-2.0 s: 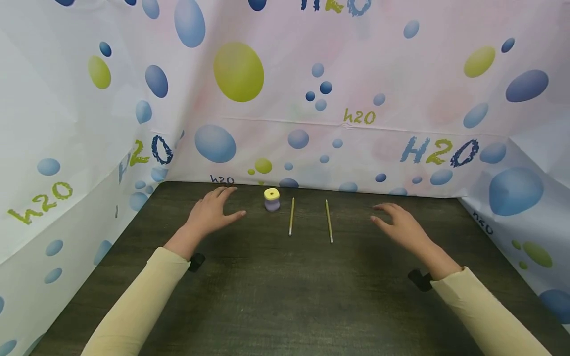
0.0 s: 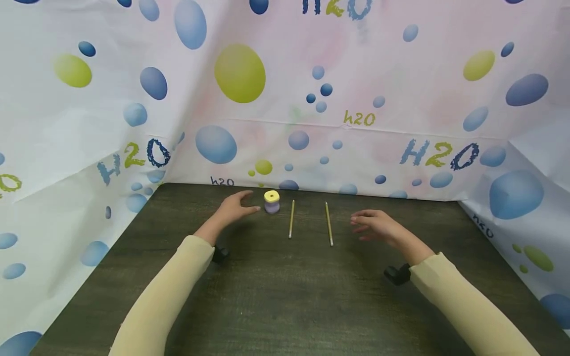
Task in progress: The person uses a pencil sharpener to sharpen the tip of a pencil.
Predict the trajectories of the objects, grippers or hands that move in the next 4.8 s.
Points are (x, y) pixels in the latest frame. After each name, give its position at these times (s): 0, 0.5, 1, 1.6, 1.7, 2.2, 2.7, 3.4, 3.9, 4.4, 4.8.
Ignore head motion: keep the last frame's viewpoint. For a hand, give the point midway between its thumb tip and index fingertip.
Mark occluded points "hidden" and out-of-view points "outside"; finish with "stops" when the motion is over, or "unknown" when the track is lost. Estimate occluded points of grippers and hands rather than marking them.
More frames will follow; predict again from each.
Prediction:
left hand: (254, 200) (261, 199) (266, 191) (269, 192) stops
right hand: (353, 217) (346, 218) (337, 212) (332, 212) stops

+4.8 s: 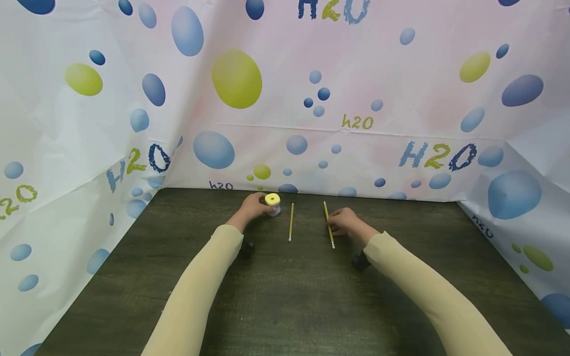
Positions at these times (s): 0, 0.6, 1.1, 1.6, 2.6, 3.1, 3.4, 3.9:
lilac pencil sharpener with yellow lid: (273, 204) (272, 204) (269, 202) (265, 201) (261, 203) (261, 208) (262, 211) (261, 215)
yellow pencil: (329, 224) (330, 222) (330, 221) (332, 220) (344, 220) (348, 223) (349, 225) (347, 228)
left hand: (271, 203) (271, 204) (267, 199) (265, 199) (259, 200) (259, 206) (259, 209) (259, 213)
right hand: (328, 221) (329, 220) (330, 218) (331, 215) (342, 213) (347, 215) (347, 217) (346, 221)

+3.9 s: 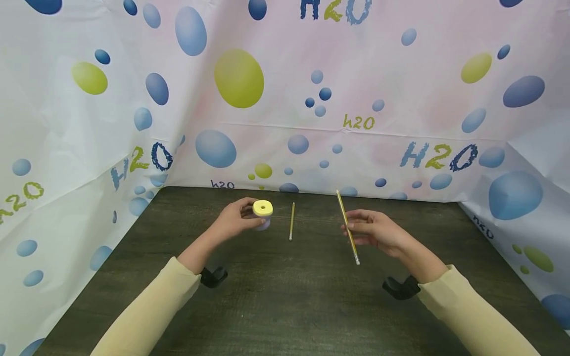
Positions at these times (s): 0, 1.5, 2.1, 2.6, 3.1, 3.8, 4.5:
lilac pencil sharpener with yellow lid: (263, 214) (274, 224) (282, 226) (287, 226) (289, 229) stops
yellow pencil: (347, 227) (342, 233) (334, 238) (329, 241) (327, 241) (324, 236) (326, 233)
left hand: (260, 211) (272, 222) (281, 224) (288, 225) (291, 229) stops
right hand: (346, 220) (340, 229) (330, 235) (325, 240) (326, 242) (328, 237) (320, 232)

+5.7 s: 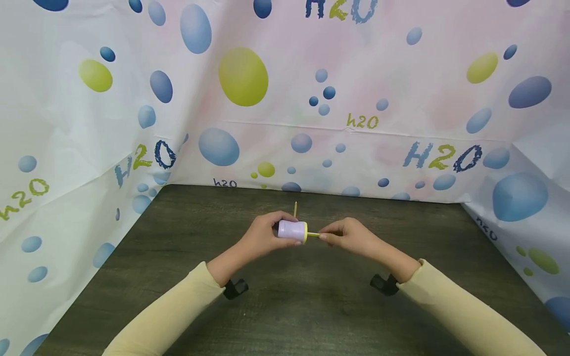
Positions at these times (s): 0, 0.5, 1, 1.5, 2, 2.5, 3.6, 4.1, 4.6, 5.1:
lilac pencil sharpener with yellow lid: (293, 231) (285, 222) (288, 224) (291, 224) (291, 221) (289, 222) (289, 219) (287, 219) (295, 222) (299, 234)
yellow pencil: (328, 236) (323, 223) (326, 225) (327, 229) (327, 225) (327, 221) (326, 219) (325, 220) (333, 223) (334, 240)
left hand: (297, 233) (289, 220) (290, 224) (293, 228) (292, 223) (290, 223) (290, 220) (288, 220) (297, 224) (296, 235)
right hand: (319, 237) (320, 223) (325, 224) (324, 234) (323, 228) (326, 219) (323, 224) (325, 220) (332, 221) (333, 246)

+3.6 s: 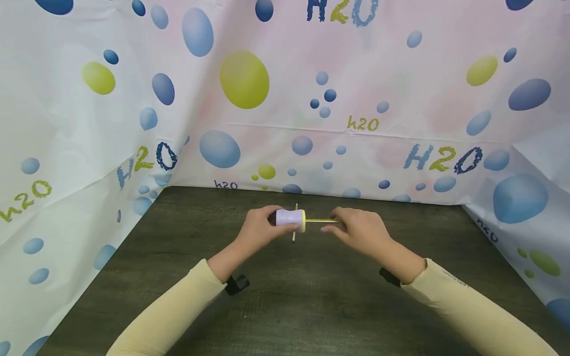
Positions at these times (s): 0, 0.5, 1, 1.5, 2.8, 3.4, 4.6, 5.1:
lilac pencil sharpener with yellow lid: (290, 221) (288, 220) (296, 223) (301, 235) (297, 223) (296, 218) (297, 227) (295, 222)
yellow pencil: (328, 221) (326, 221) (335, 224) (335, 241) (334, 227) (332, 220) (333, 236) (332, 223)
left hand: (292, 221) (289, 221) (298, 225) (298, 237) (299, 227) (297, 221) (297, 230) (297, 224)
right hand: (324, 225) (326, 221) (334, 222) (335, 247) (329, 230) (331, 227) (330, 241) (327, 226)

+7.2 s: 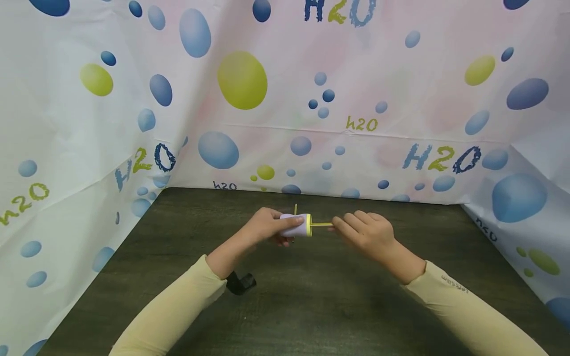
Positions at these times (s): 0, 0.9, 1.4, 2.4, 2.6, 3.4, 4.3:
lilac pencil sharpener with yellow lid: (296, 224) (300, 227) (297, 222) (298, 222) (302, 235) (294, 220) (298, 230)
yellow pencil: (333, 224) (337, 233) (333, 228) (336, 228) (338, 245) (334, 220) (333, 237)
right hand: (331, 223) (336, 240) (326, 234) (327, 234) (333, 247) (332, 220) (327, 243)

